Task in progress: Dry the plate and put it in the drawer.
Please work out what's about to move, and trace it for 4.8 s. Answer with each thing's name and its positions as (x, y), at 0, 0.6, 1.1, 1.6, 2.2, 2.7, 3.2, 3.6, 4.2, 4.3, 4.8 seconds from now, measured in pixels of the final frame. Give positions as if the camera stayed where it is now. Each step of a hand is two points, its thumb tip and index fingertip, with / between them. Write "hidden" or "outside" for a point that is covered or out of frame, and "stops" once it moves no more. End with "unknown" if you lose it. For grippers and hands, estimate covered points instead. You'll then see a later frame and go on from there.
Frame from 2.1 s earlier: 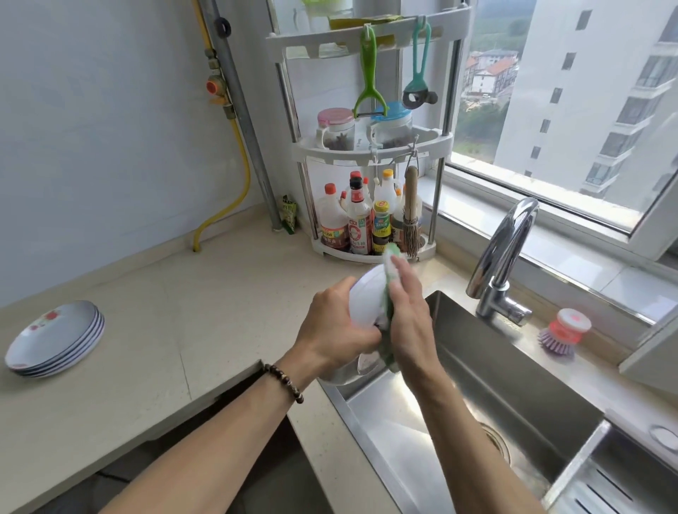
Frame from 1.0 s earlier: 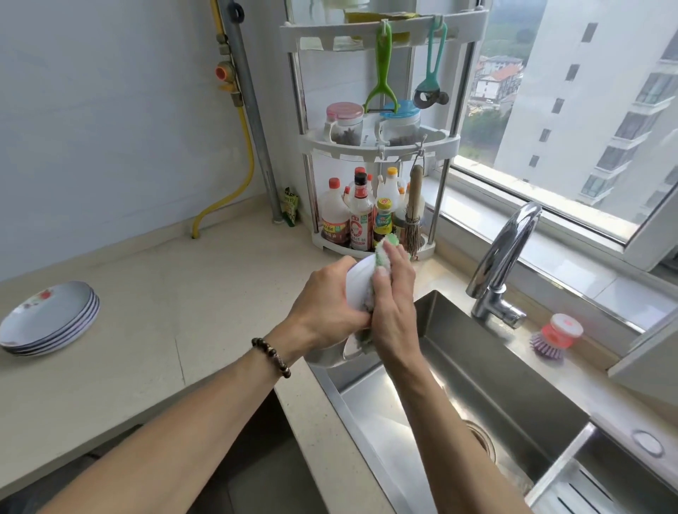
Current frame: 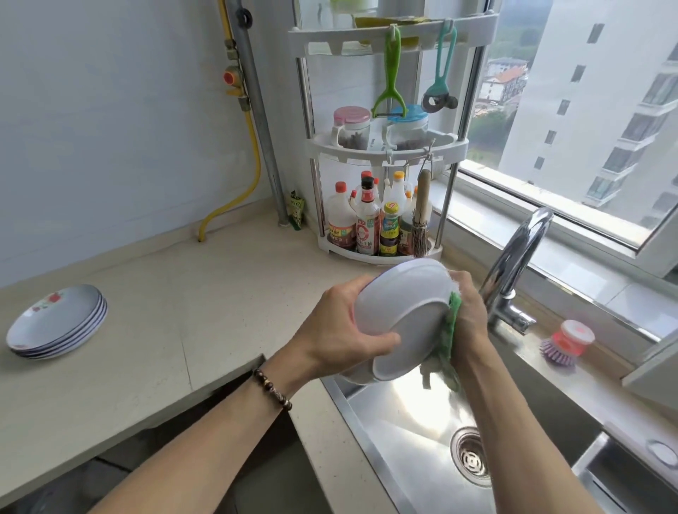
white plate with blue flowers: (397, 320) (366, 329) (372, 321) (387, 324) (355, 338) (369, 321) (381, 332) (373, 327) (370, 316) (366, 316) (358, 317)
green and white dishcloth: (448, 334) (385, 300) (397, 320) (438, 321) (375, 282) (391, 321) (431, 321) (406, 318) (400, 313) (391, 311) (381, 300)
left hand: (406, 337)/(398, 286) (391, 325)/(382, 298) (389, 327)/(382, 297) (394, 342)/(388, 286) (378, 322)/(379, 305) (385, 336)/(377, 300) (397, 347)/(397, 295) (393, 337)/(399, 299) (394, 315)/(381, 280) (388, 306)/(372, 273) (373, 300)/(356, 275)
right hand: (441, 271)/(429, 287) (389, 283)/(380, 253) (404, 270)/(398, 245) (426, 259)/(409, 277) (375, 287)/(365, 262) (402, 271)/(387, 257) (427, 264)/(414, 297) (425, 270)/(397, 270) (417, 266)/(408, 243) (403, 279)/(404, 249) (378, 296)/(378, 264)

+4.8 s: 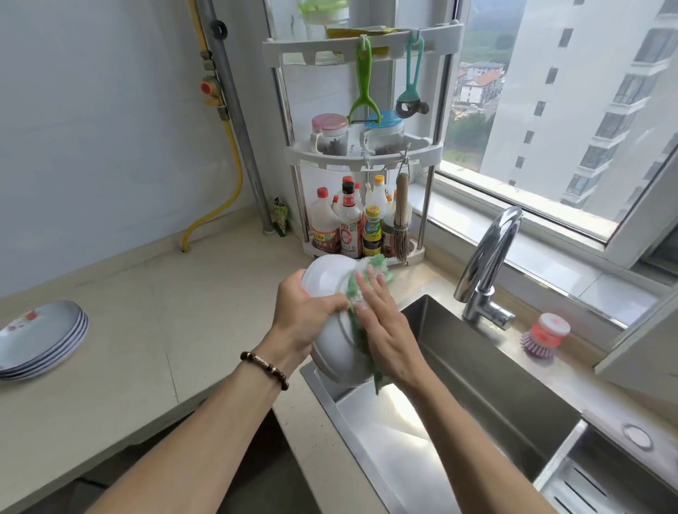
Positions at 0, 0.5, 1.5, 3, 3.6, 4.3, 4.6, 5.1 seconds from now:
white plate with blue flowers: (339, 320) (329, 294) (271, 345) outside outside outside outside outside
green and white dishcloth: (361, 302) (356, 300) (300, 302) outside outside outside outside outside
left hand: (352, 303)/(335, 279) (331, 284)/(309, 275) (287, 341)/(270, 306) outside outside outside outside outside
right hand: (358, 298)/(357, 267) (347, 318)/(336, 285) (299, 293)/(291, 261) outside outside outside outside outside

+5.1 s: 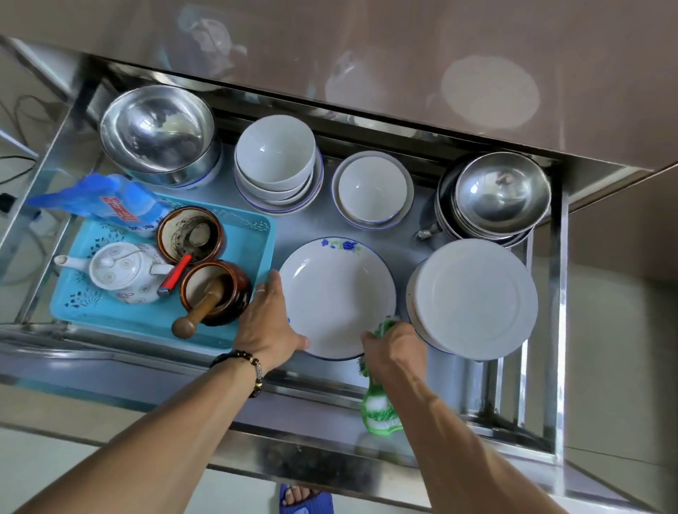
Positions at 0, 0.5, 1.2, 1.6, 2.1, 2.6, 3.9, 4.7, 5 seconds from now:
white plate with blue flowers: (336, 298) (335, 298) (404, 340) (404, 340) hidden hidden hidden hidden hidden
green and white dishcloth: (379, 390) (385, 392) outside hidden hidden hidden hidden hidden hidden
left hand: (312, 343)/(276, 272) (316, 339)/(281, 281) (540, 96)/(355, 132) unknown
right hand: (365, 329)/(382, 337) (380, 332)/(396, 335) outside unknown

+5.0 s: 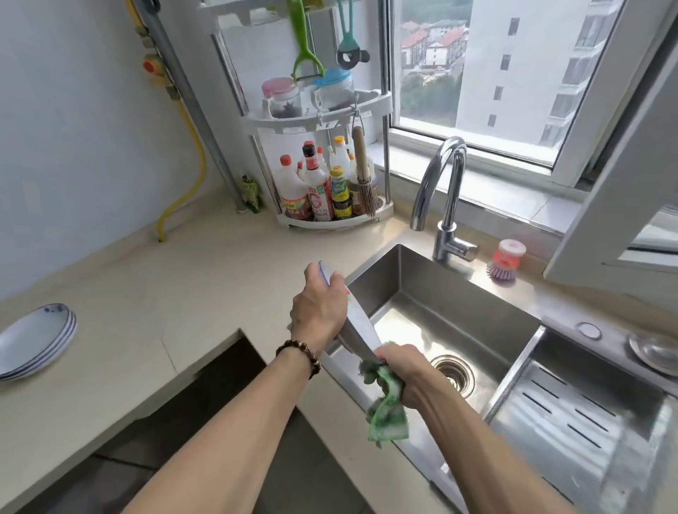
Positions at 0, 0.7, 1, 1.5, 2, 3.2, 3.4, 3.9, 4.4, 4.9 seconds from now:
white plate with red flowers: (351, 315) (353, 300) (357, 327) (356, 325) (368, 328) (342, 301) (350, 305) (341, 295) (341, 295) (339, 284)
green and white dishcloth: (386, 401) (411, 374) (388, 298) (367, 297) (369, 296) (356, 335) (357, 332) (360, 321) (375, 316) (368, 313)
left hand: (333, 271)/(320, 265) (321, 265)/(317, 251) (322, 283)/(335, 275) (326, 269)/(339, 264) (331, 276)/(342, 269) (299, 257)/(306, 251) (305, 263)/(318, 260) (294, 258)/(310, 262) (293, 260)/(305, 260) (307, 259)/(312, 262)
right hand: (377, 371)/(366, 373) (393, 334)/(388, 337) (354, 289)/(363, 257) (326, 307)/(327, 272) (341, 294)/(351, 265) (350, 398)/(327, 314) (354, 391)/(328, 311) (361, 351)/(336, 309) (385, 339)/(357, 304) (391, 328)/(375, 328)

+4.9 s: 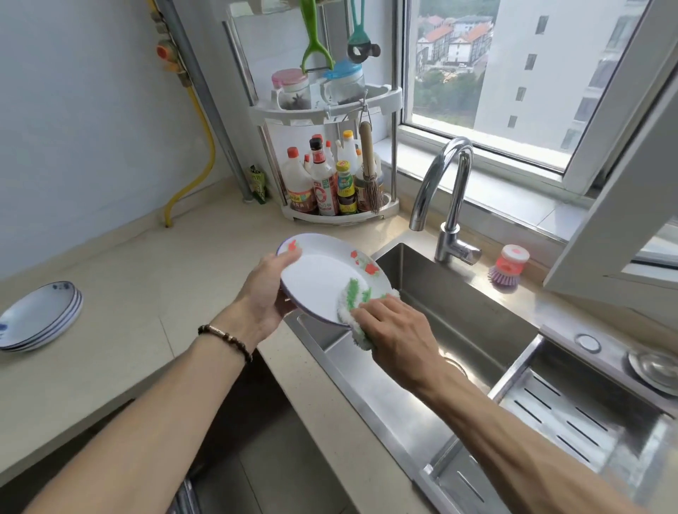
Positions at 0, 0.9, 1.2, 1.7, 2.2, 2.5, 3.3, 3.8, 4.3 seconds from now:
green and white dishcloth: (358, 309) (339, 311) (340, 318) (332, 316) (352, 302) (354, 299) (348, 302) (344, 306) (366, 301)
left hand: (300, 253)/(306, 256) (284, 261)/(301, 258) (283, 265)/(298, 264) (297, 278)/(287, 259) (286, 256)/(296, 248) (285, 249)/(294, 244) (286, 254)/(293, 247) (284, 253)/(293, 245) (290, 254)/(298, 254)
right hand: (379, 327)/(363, 325) (358, 350)/(319, 300) (334, 362)/(316, 312) (350, 338)/(322, 321) (377, 331)/(338, 284) (351, 343)/(340, 284) (372, 324)/(333, 286) (352, 339)/(323, 294) (378, 329)/(357, 300)

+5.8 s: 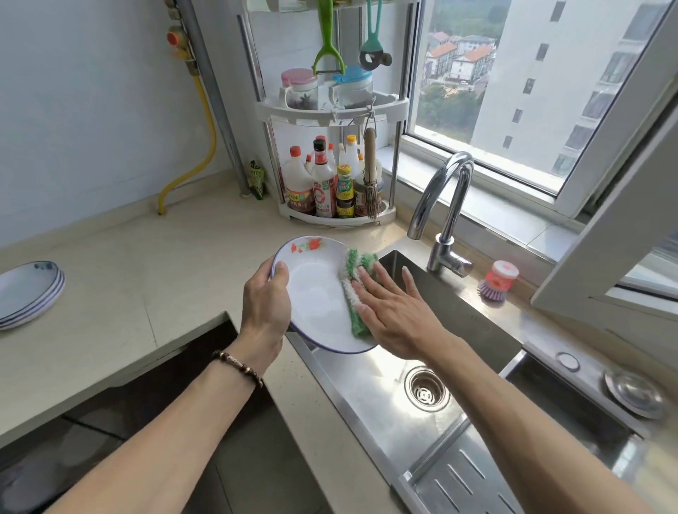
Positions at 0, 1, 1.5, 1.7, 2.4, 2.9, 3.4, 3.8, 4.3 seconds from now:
white plate with red flowers: (325, 294) (332, 293) (346, 313) (342, 329) (336, 331) (353, 297) (344, 302) (348, 310) (338, 312)
green and white dishcloth: (358, 290) (360, 327) (387, 308) (385, 283) (358, 287) (372, 308) (354, 306) (393, 310) (366, 304)
left hand: (277, 262)/(297, 256) (288, 264)/(302, 270) (325, 334)/(336, 313) (350, 339)/(342, 308) (361, 326)/(351, 299) (362, 326)/(351, 290) (359, 321)/(348, 284) (366, 328)/(357, 277) (358, 317)/(350, 282)
right hand: (360, 300)/(352, 274) (361, 349)/(362, 340) (376, 314)/(374, 285) (365, 308)/(377, 258) (348, 271)/(343, 247) (374, 247)/(352, 251) (364, 254)/(352, 235) (392, 248)/(390, 270) (368, 238)/(344, 236)

